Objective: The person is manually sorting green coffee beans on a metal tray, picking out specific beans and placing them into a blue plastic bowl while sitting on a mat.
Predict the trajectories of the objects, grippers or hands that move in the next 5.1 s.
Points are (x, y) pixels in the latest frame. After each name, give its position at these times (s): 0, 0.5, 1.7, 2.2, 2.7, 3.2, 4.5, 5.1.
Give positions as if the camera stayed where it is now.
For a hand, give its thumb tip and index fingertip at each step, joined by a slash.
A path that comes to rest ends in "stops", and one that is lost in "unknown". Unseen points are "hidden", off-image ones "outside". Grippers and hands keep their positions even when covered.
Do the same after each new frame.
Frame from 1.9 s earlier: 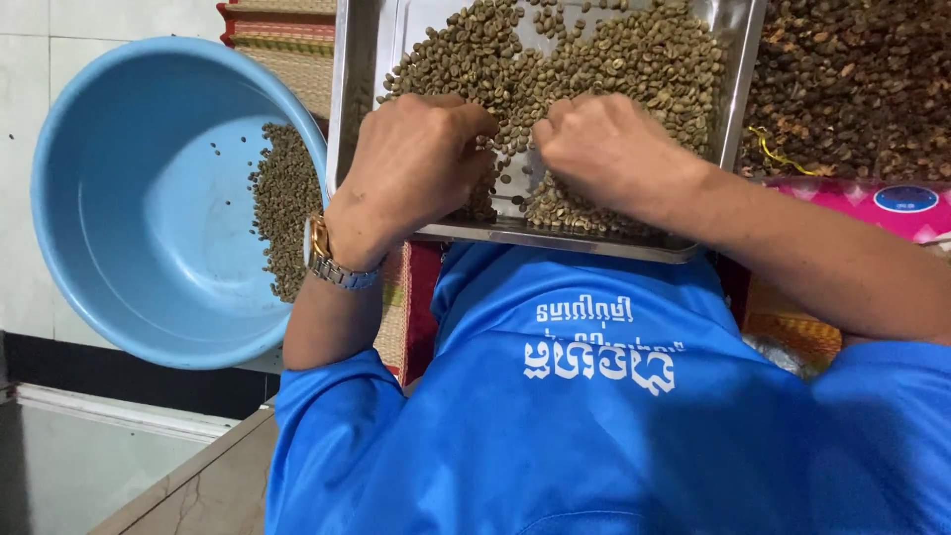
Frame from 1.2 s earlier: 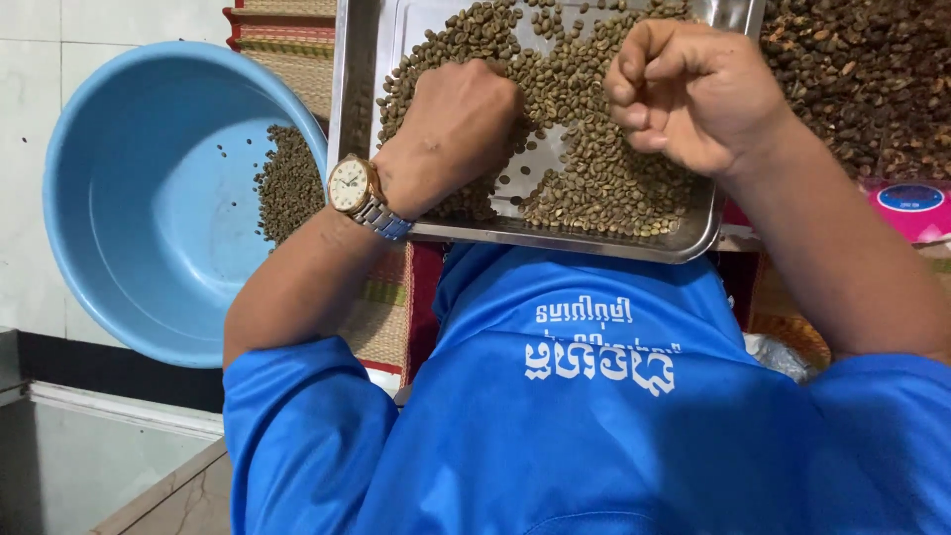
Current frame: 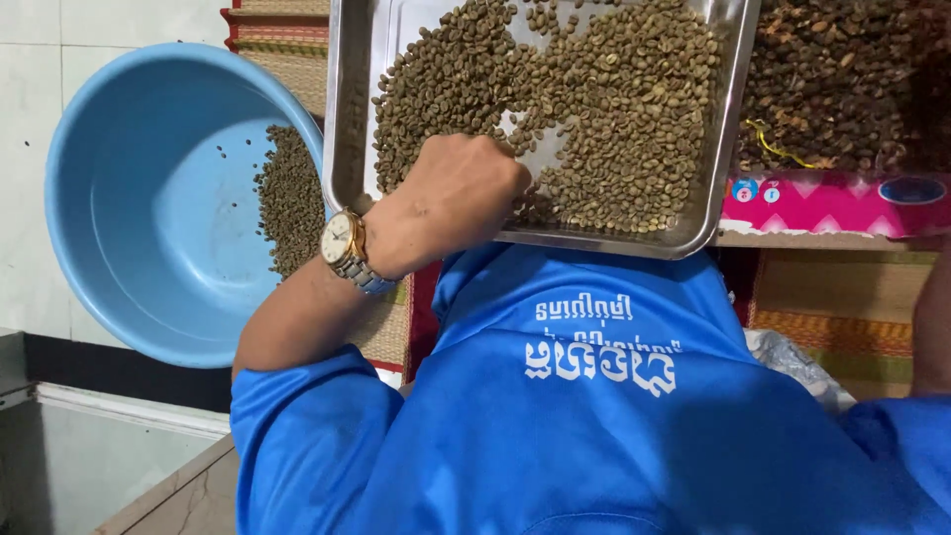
pile of green coffee beans: (624, 122) (624, 122) (610, 175) (642, 154) (642, 154) (605, 173) (593, 173) (596, 176)
left hand: (499, 184)/(503, 195) (500, 167)/(490, 186) (433, 177)/(415, 158) (683, 65)/(701, 52) (663, 70)/(670, 78) (437, 183)/(427, 165) (448, 181)/(445, 166) (451, 178)/(450, 163)

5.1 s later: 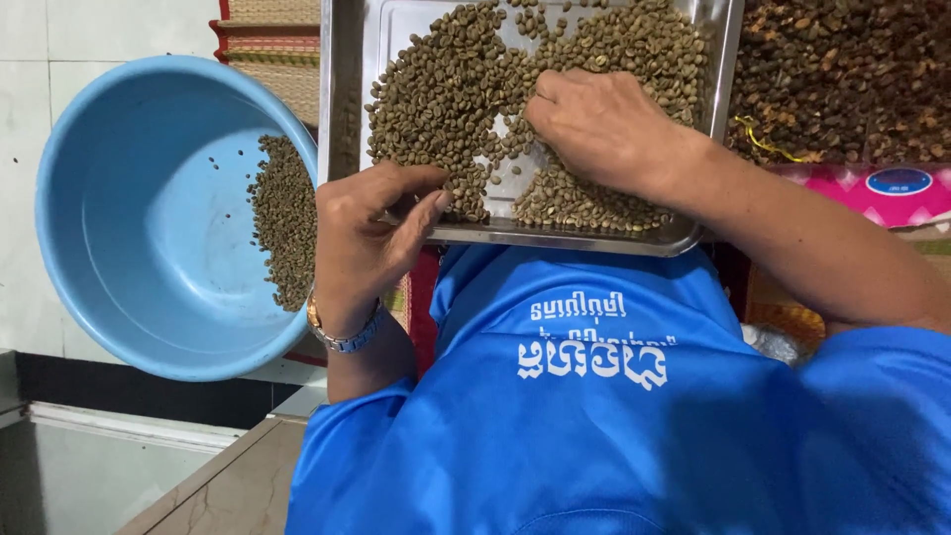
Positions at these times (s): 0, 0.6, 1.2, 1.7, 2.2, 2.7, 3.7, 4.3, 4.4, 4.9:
pile of green coffee beans: (594, 190) (622, 69) (615, 135) (615, 135) (619, 99) (619, 100) (624, 121) stops
left hand: (448, 197)/(446, 181) (439, 196)/(434, 180) (433, 192)/(424, 175) (439, 191)/(440, 180) (454, 195)/(453, 178) stops
right hand: (569, 112)/(565, 115) (558, 132)/(567, 136) (651, 87)/(656, 91) unknown

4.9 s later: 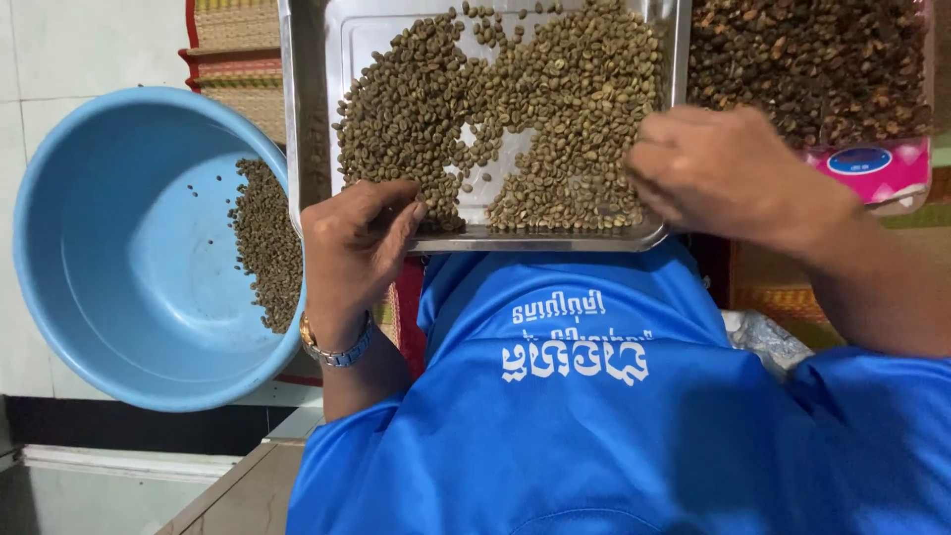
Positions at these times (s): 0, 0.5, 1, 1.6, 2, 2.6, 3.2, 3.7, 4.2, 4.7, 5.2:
pile of green coffee beans: (582, 119) (582, 119) (566, 176) (561, 94) (533, 176) (552, 90) (537, 134) stops
left hand: (421, 210)/(416, 192) (419, 211)/(414, 193) (412, 206)/(406, 188) (390, 196)/(382, 181) (396, 203)/(396, 185) (389, 200)/(384, 175) (422, 149)/(421, 158) (438, 144)/(443, 159) (391, 143)/(403, 139) (433, 134)/(432, 167) (452, 147)/(443, 153)
right hand: (650, 158)/(662, 162) (814, 6)/outside (522, 110)/(509, 92) (596, 181)/(549, 169) (519, 126)/(512, 124) (450, 121)/(474, 136) (548, 90)/(552, 85) (565, 146)/(563, 141) (588, 132)/(594, 128) (684, 94)/(654, 84) (622, 90)/(599, 106)

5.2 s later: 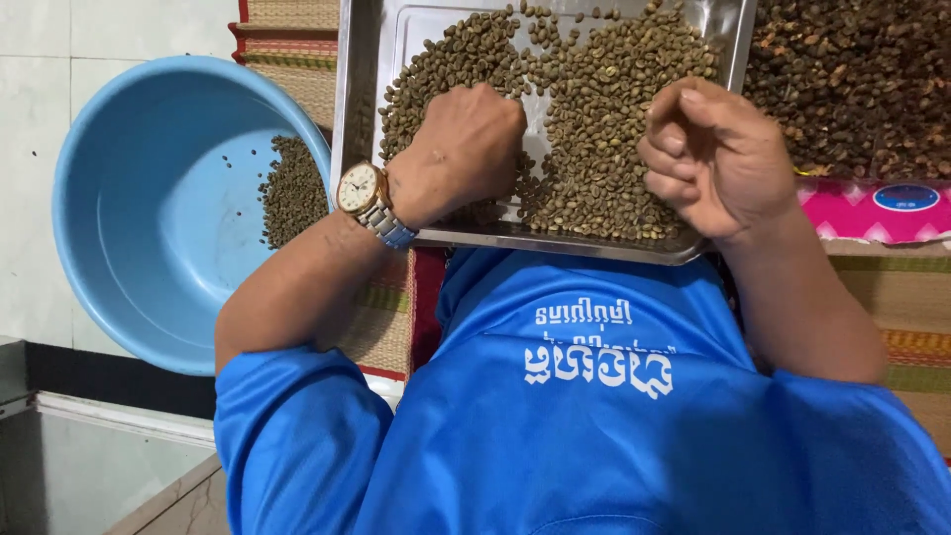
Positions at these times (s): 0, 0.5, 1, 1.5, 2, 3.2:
left hand: (497, 140)/(488, 145) (673, 83)/(668, 86) (575, 103)/(570, 115) (561, 105)/(558, 117) (599, 98)/(594, 95) (417, 163)/(414, 145)
right hand: (685, 99)/(661, 112) (691, 64)/(662, 81) (747, 61)/(716, 108) (740, 68)/(704, 110) (699, 91)/(663, 111) outside

